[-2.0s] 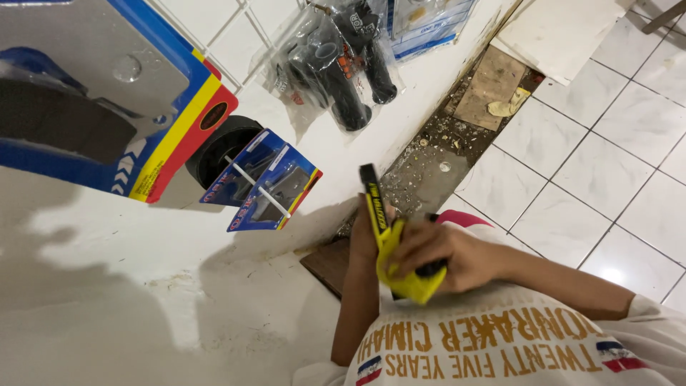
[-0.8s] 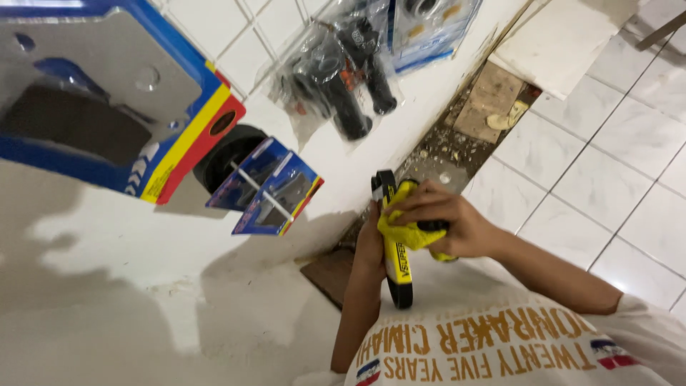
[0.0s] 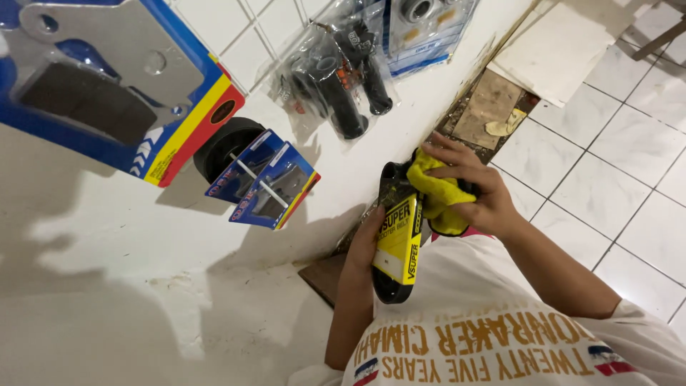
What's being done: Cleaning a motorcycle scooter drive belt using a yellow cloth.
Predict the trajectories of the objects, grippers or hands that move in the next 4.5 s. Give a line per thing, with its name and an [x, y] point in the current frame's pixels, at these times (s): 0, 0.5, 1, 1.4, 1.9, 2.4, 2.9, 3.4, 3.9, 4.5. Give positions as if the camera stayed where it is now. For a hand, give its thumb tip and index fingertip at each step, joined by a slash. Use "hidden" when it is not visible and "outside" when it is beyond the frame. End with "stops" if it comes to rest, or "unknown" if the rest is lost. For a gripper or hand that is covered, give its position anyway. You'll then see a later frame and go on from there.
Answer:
scooter drive belt in yellow and black sleeve: [398, 234] [419, 241] [423, 248] [428, 247] [430, 246] [437, 255] [439, 263] [440, 263] [421, 250] [425, 242]
yellow cloth with black trim: [441, 193] [472, 196] [477, 211] [483, 213] [480, 209] [509, 211] [521, 227] [506, 223] [499, 225] [478, 203]
left hand: [381, 209]/[402, 204] [404, 224]/[414, 208] [405, 228]/[414, 212] [413, 227]/[421, 214] [413, 226]/[420, 211] [424, 238]/[432, 221] [429, 245]/[436, 226] [429, 245]/[438, 225] [403, 230]/[410, 212] [405, 220]/[413, 208]
right hand: [448, 204]/[429, 176] [465, 186]/[456, 167] [466, 217]/[454, 190] [456, 234]/[450, 197] [459, 228]/[448, 197] [490, 187]/[475, 189] [503, 217]/[485, 209] [507, 229]/[477, 211] [501, 224]/[475, 207] [475, 211]/[466, 194]

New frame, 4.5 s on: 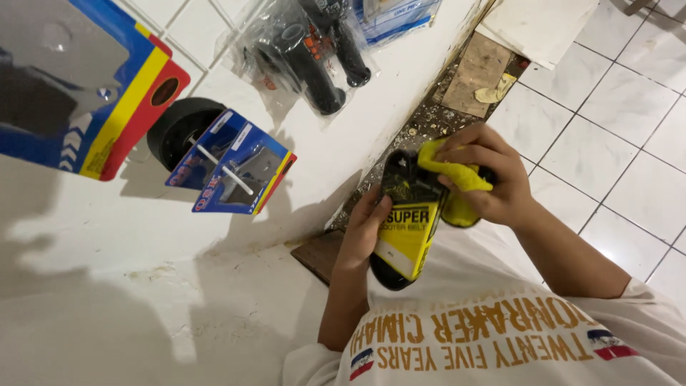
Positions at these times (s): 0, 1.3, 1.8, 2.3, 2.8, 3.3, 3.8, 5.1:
scooter drive belt in yellow and black sleeve: [406, 221] [399, 199] [391, 200] [392, 210] [399, 212] [404, 217] [414, 224] [412, 226]
yellow cloth with black trim: [454, 178] [408, 250] [402, 252] [407, 219] [449, 196] [472, 202] [487, 160] [510, 175]
left hand: [386, 199]/[394, 185] [405, 194]/[422, 185] [461, 183]/[487, 198] [380, 186]/[405, 191] [378, 188]/[389, 175] [385, 196]/[383, 178] [394, 204]/[396, 197] [398, 202]/[406, 212]
right hand: [452, 187]/[443, 169] [419, 280]/[391, 261] [406, 286]/[384, 272] [421, 253]/[389, 235] [452, 188]/[432, 177] [458, 159]/[438, 163] [517, 129]/[489, 121] [522, 124]/[483, 141]

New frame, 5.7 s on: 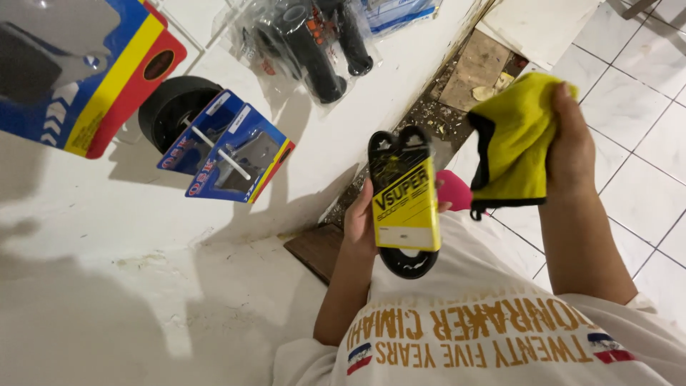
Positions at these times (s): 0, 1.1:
scooter drive belt in yellow and black sleeve: [405, 202] [388, 197]
yellow cloth with black trim: [514, 142] [388, 190]
left hand: [366, 176]/[418, 163] [372, 195]/[388, 167]
right hand: [562, 90]/[527, 89] [387, 221]/[373, 153]

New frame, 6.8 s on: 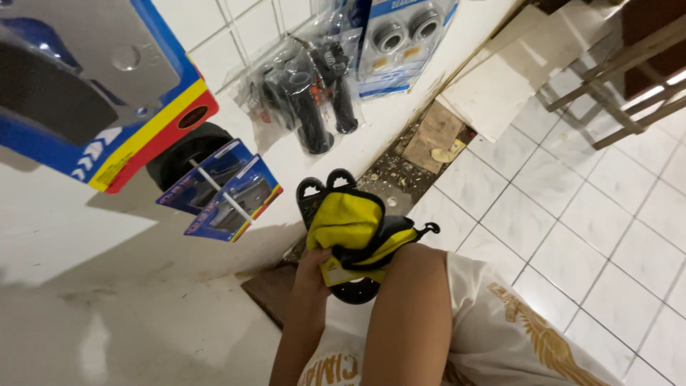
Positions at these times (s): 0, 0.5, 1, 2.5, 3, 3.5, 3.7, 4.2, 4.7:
scooter drive belt in yellow and black sleeve: [340, 238] [325, 231] [348, 248] [358, 256] stops
yellow cloth with black trim: [354, 232] [337, 224] [363, 244] [363, 258] [367, 262] stops
left hand: [328, 252]/[336, 226] [311, 249]/[320, 222] [340, 262]/[351, 233] [326, 262]/[363, 234] [324, 244]/[354, 229] stops

